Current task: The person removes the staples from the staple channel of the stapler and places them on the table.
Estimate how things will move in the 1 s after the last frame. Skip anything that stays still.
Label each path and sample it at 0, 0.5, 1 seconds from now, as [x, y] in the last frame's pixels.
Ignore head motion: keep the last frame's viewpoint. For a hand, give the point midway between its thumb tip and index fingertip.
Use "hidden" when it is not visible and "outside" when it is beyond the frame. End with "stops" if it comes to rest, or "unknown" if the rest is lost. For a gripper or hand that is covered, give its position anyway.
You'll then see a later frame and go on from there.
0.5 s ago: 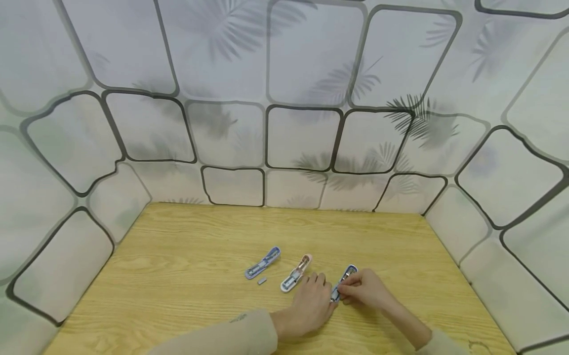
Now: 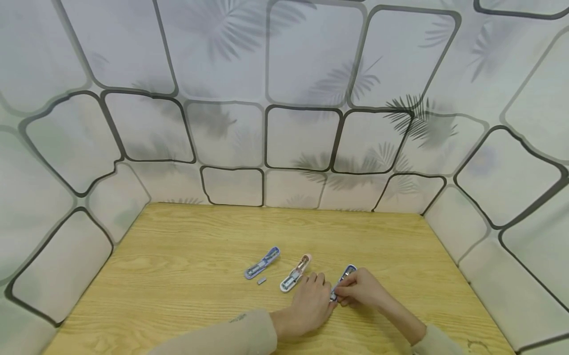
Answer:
small strip of silver staples: [334, 295] [337, 291] [357, 294]
right hand: [334, 292] [338, 289] [354, 288]

